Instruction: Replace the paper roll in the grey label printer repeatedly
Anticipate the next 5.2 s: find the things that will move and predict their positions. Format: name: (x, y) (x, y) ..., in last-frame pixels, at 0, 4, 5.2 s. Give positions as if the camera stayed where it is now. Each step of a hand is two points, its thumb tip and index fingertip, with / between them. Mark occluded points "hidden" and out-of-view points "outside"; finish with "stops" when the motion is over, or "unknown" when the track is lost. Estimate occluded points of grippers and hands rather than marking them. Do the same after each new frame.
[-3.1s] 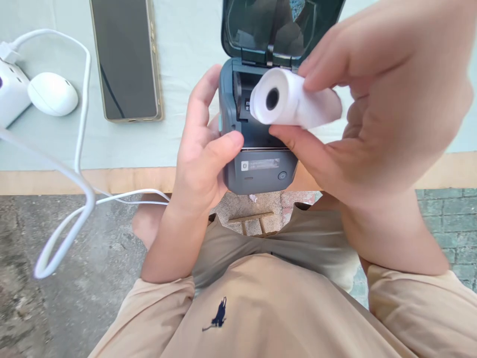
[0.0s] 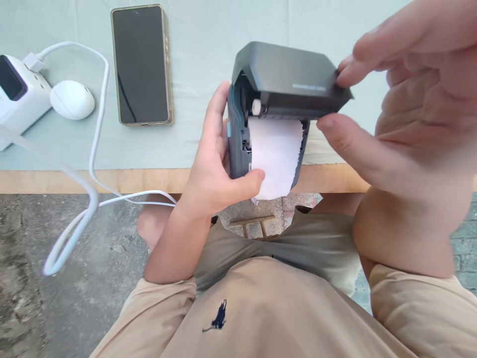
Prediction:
thick white paper roll with small core: (276, 144) (382, 64) (382, 64)
thin white paper roll with ribbed black core: hidden (325, 90) (285, 116)
left hand: (258, 179)/(238, 87) (236, 124)/(248, 89) (250, 116)/(248, 73)
right hand: (326, 130)/(355, 53) (366, 92)/(406, 13) (288, 124)/(283, 109)

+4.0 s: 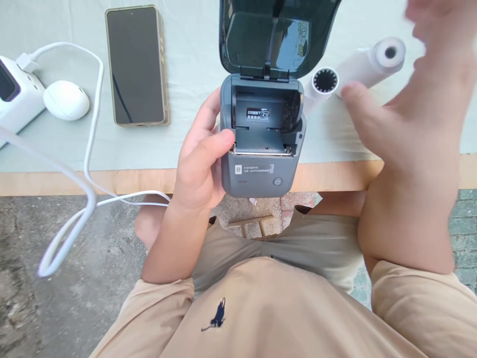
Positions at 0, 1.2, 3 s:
thin white paper roll with ribbed black core: (319, 89) (279, 115) (272, 171)
left hand: (230, 123)/(242, 88) (243, 115)/(242, 73) (258, 177)/(242, 90)
right hand: (358, 91)/(395, 14) (281, 123)/(276, 108) (291, 144)/(285, 87)

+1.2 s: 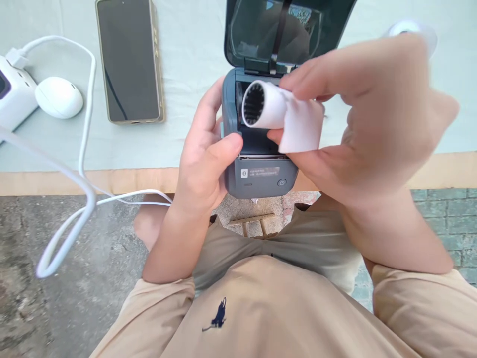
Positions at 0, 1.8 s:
thin white paper roll with ribbed black core: (279, 111) (272, 171)
left hand: (240, 111)/(239, 65) (257, 178)/(239, 84)
right hand: (282, 119)/(276, 103) (293, 143)/(286, 80)

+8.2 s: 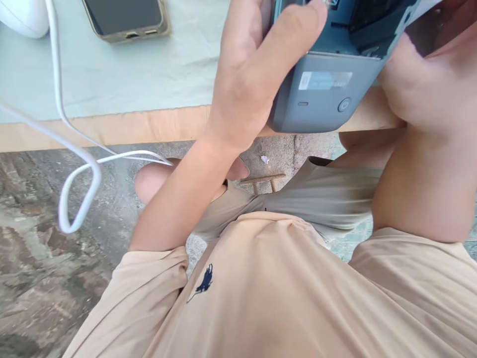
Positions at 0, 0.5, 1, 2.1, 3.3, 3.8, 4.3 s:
grey label printer: (332, 50) (335, 31) (328, 30) outside hidden outside outside

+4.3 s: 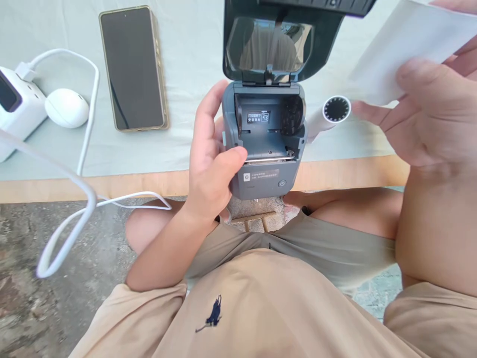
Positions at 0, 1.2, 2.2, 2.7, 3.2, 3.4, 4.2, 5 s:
grey label printer: (265, 129) (270, 133) (270, 135) (271, 136) (269, 138) (268, 140) (269, 139) (275, 135)
thick white paper roll with small core: (417, 42) (430, 84) (377, 90) (348, 102) (306, 118) (289, 121) (273, 141) (277, 152)
left hand: (250, 128)/(224, 51) (256, 141)/(252, 88) (256, 152)/(247, 79) (252, 155)/(245, 87) (259, 148)/(247, 86) (254, 159)/(243, 87) (253, 154)/(248, 89) (262, 176)/(243, 85)
right hand: (387, 82)/(423, 15) (449, 43)/(412, 70) (353, 114)/(354, 63) unknown

